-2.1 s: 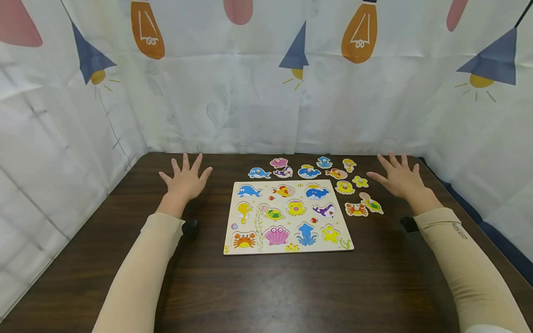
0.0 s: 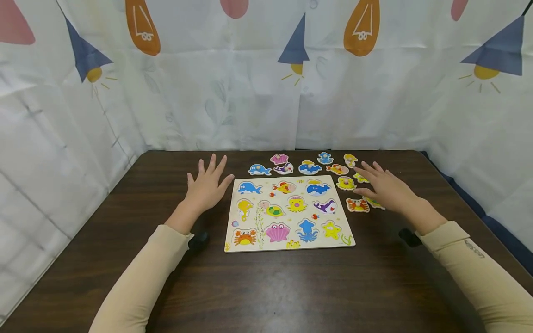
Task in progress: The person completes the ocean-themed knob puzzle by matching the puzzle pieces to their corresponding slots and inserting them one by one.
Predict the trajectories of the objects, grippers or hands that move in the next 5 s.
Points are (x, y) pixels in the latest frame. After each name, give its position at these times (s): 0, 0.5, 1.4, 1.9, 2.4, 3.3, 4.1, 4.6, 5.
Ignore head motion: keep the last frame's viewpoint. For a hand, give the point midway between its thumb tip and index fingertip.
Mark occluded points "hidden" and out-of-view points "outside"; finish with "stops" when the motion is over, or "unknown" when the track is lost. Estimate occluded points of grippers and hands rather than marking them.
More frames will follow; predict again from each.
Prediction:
orange crab puzzle piece: (357, 205) (357, 205) (357, 205) (357, 205) (358, 206) (358, 207) (353, 200) (336, 203) (318, 203)
right hand: (349, 181) (345, 186) (345, 200) (346, 204) (346, 207) (349, 209) (345, 204) (326, 206) (308, 208)

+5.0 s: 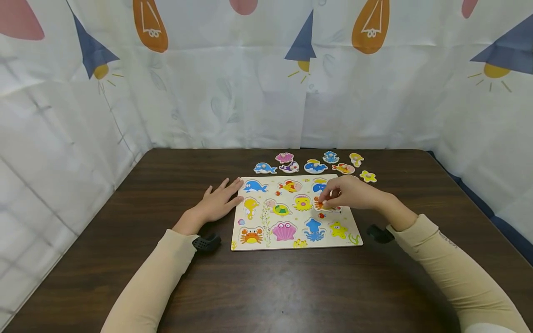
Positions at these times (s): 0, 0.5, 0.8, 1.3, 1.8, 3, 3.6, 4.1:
orange crab puzzle piece: (325, 203) (304, 206) (292, 209) (274, 217) (260, 230) (250, 236) stops
right hand: (315, 207) (294, 210) (282, 213) (263, 222) (247, 235) (236, 241) (236, 241) (239, 239)

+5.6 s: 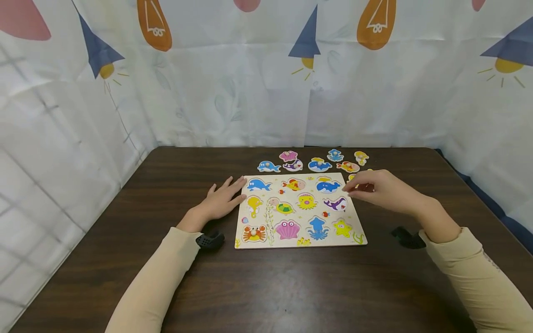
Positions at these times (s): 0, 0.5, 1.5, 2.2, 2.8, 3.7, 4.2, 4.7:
green turtle puzzle piece: (386, 198) (386, 198) (386, 198) (387, 198) (383, 194) (352, 191) (332, 192) (309, 197)
right hand: (342, 196) (368, 190) (378, 195) (379, 199) (374, 194) (344, 192) (323, 192) (300, 197)

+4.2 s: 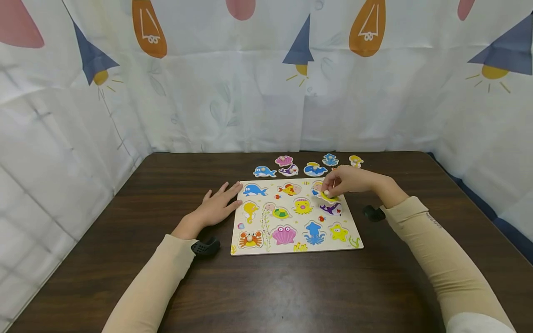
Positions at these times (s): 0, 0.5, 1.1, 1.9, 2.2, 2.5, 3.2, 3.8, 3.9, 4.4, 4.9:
green turtle puzzle piece: (327, 196) (306, 201) (288, 208) (279, 211) stops
right hand: (319, 196) (296, 201) (279, 209) (271, 214) (269, 215) (268, 215) (268, 215) (281, 202) (285, 199) (310, 187) (334, 180)

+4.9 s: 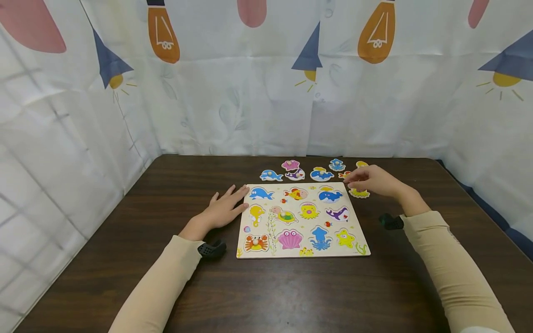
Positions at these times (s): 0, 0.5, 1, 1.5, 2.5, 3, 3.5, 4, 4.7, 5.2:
yellow octopus puzzle piece: (360, 192) (360, 192) (359, 191) (359, 190) (357, 189) (346, 195) (334, 202) (319, 207) (310, 210) (309, 211)
right hand: (341, 185) (350, 189) (350, 191) (350, 190) (348, 189) (337, 196) (326, 203) (312, 208) (302, 210) (300, 211)

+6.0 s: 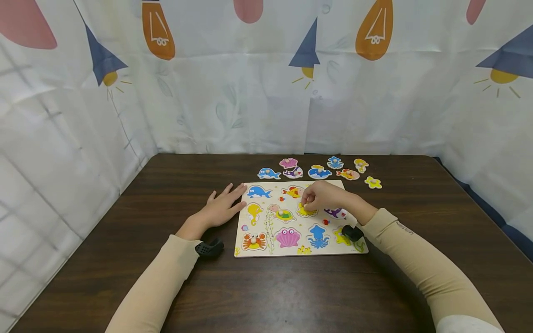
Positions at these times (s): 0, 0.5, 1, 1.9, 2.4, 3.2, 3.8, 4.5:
right hand: (297, 210) (297, 209) (315, 192) (361, 171) (367, 179) stops

